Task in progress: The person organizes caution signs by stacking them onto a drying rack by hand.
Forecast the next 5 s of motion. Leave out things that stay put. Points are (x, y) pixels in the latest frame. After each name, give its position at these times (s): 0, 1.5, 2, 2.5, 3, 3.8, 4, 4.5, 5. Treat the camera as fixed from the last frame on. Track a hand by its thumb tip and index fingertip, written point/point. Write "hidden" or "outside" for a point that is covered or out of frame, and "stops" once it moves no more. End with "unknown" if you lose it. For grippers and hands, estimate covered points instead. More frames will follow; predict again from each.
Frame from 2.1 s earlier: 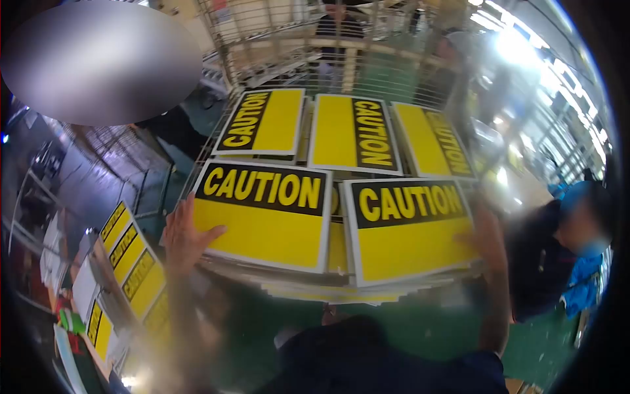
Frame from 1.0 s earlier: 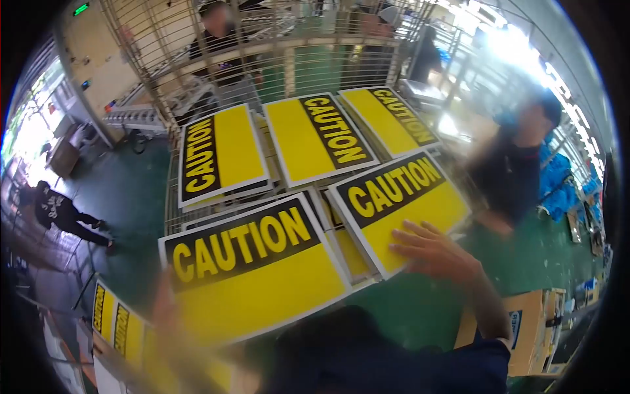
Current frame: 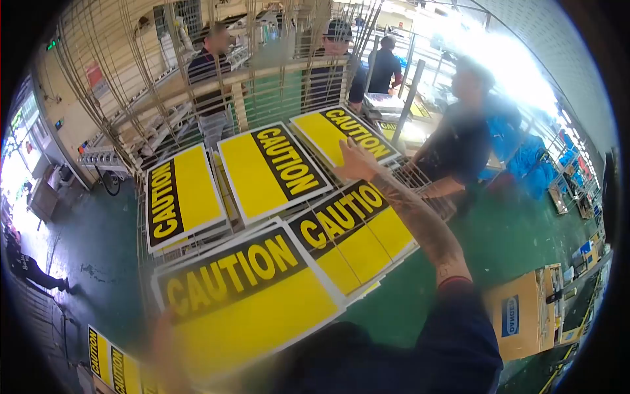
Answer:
stack of yellow caution signs: (246, 300) (252, 304) (235, 308) (242, 307) (223, 306) (209, 306) (200, 339) (163, 306) (217, 276)
yellow caution sign: (273, 170) (273, 170) (257, 167) (263, 165) hidden hidden hidden hidden hidden
yellow caution sign: (184, 196) (184, 196) (184, 196) (184, 196) (184, 196) (150, 199) (177, 271) hidden hidden
left hand: (183, 339)/(172, 310) (185, 337)/(174, 305) (182, 339)/(178, 307) (185, 341)/(181, 310) (158, 325)/(164, 304) (171, 336)/(167, 310) (165, 336)/(162, 315) (149, 361)/(102, 342) (178, 318)/(140, 296)
right hand: (334, 168)/(342, 143) (267, 218)/(249, 191) (266, 209)/(249, 186) (241, 194)/(240, 183) (312, 353)/(278, 351) (205, 208)/(181, 198) (208, 322)/(176, 311) (222, 213)/(227, 187) (314, 246)/(328, 211)

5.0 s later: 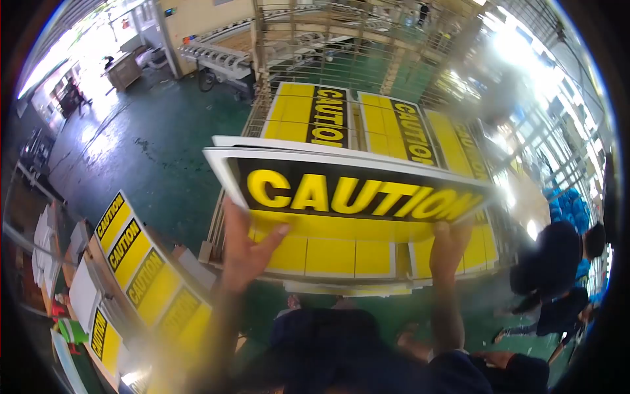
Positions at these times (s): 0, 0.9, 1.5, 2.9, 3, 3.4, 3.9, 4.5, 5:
stack of yellow caution signs: (349, 199) outside outside outside outside outside outside outside outside
left hand: (280, 220)/(246, 179) outside outside outside outside outside outside outside outside
right hand: (436, 219)/(457, 197) (289, 377)/(271, 365) outside/(229, 392) outside outside outside outside outside outside/(250, 385)

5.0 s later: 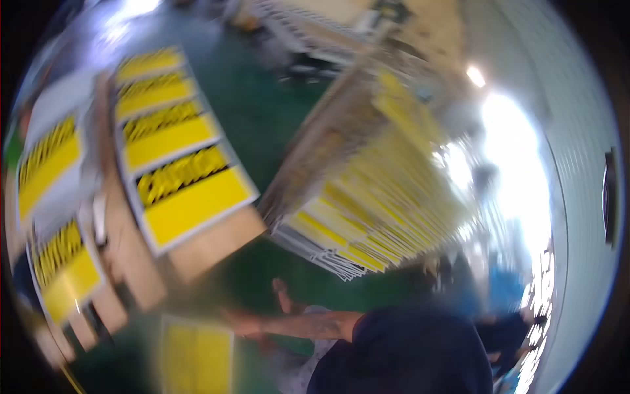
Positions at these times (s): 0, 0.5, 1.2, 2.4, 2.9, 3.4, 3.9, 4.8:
wire rack shelf: hidden (459, 151) (496, 94) hidden hidden hidden hidden hidden
yellow caution sign: hidden (428, 131) (409, 132) (438, 190) (447, 192) (466, 161) (450, 166) (460, 153)
yellow caution sign: hidden (461, 188) (461, 188) (483, 203) (482, 212) (489, 200) (463, 190) hidden
yellow caution sign: hidden (401, 91) (401, 91) (409, 76) (452, 128) (446, 133) (455, 123) (447, 138)
left hand: (185, 380)/(183, 375) (287, 242)/(278, 235) (393, 103)/(385, 77) (386, 52)/(381, 51) (432, 105)/(430, 107) (431, 114)/(426, 110) (436, 110)/(429, 106) (444, 140)/(437, 133)
right hand: (221, 328)/(222, 312) (463, 200)/(466, 201) (521, 99)/(529, 96) (467, 187)/(461, 170) (470, 194)/(468, 181) (488, 181)/(484, 177) (469, 178)/(468, 180) (492, 170)/(488, 164)

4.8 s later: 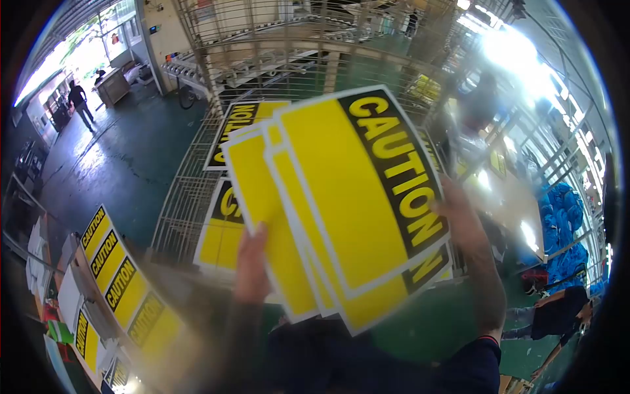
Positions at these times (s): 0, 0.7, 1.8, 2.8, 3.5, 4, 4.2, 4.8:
yellow caution sign: (349, 197) (283, 255) (213, 274) (241, 287) (243, 283) (226, 348) outside outside
left hand: (268, 234)/(265, 216) (235, 290)/(230, 267) (176, 321)/(162, 305) (197, 327)/(181, 305) (207, 329)/(185, 306) (220, 390)/(192, 361) outside outside
right hand: (432, 202)/(428, 178) (377, 267)/(372, 238) (418, 238)/(413, 214) (288, 298)/(283, 259) (283, 242)/(286, 244) (260, 318)/(247, 295) (250, 372)/(237, 357) outside

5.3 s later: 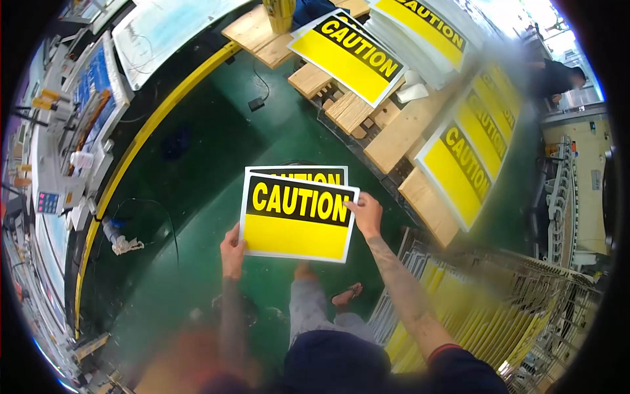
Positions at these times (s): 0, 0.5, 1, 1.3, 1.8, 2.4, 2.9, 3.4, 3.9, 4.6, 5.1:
yellow caution sign: (298, 217) (296, 200) hidden hidden hidden hidden hidden hidden hidden hidden hidden
yellow caution sign: hidden hidden hidden (521, 354) (516, 355) (539, 325) outside outside outside outside (512, 359)
left hand: (245, 242)/(239, 221) (250, 225)/(244, 211) (300, 189)/(292, 177) (500, 254)/(502, 242) (532, 324)/(547, 313) (560, 282)/(565, 272) (497, 370)/(506, 365) outside/(499, 391) outside unknown
right hand: (348, 203)/(354, 198) (338, 181)/(349, 172) (439, 314)/(439, 309) (481, 389)/(478, 393) unknown

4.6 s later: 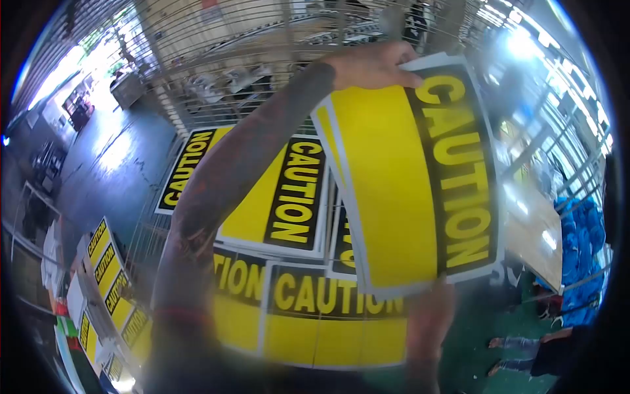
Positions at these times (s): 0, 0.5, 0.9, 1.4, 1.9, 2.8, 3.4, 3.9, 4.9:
yellow caution sign: (413, 177) (273, 202) (269, 198) (238, 193) (230, 238) (161, 229) (241, 269) (134, 362) outside
yellow caution sign: (195, 167) (195, 167) (195, 167) (195, 167) (202, 162) (162, 294) hidden hidden hidden
left hand: (420, 87)/(413, 66) (296, 144)/(298, 133) (289, 134)/(291, 122) (215, 107)/(224, 98) (160, 192)/(162, 181) (64, 230)/(87, 204) (187, 292)/(153, 263) (139, 389)/(130, 383) outside
right hand: (435, 278)/(431, 265) (261, 254)/(255, 252) (259, 251)/(255, 252) (264, 267)/(272, 252) (259, 227)/(269, 220) (290, 201)/(303, 160) (335, 284)/(352, 251) (154, 322)/(144, 288) outside

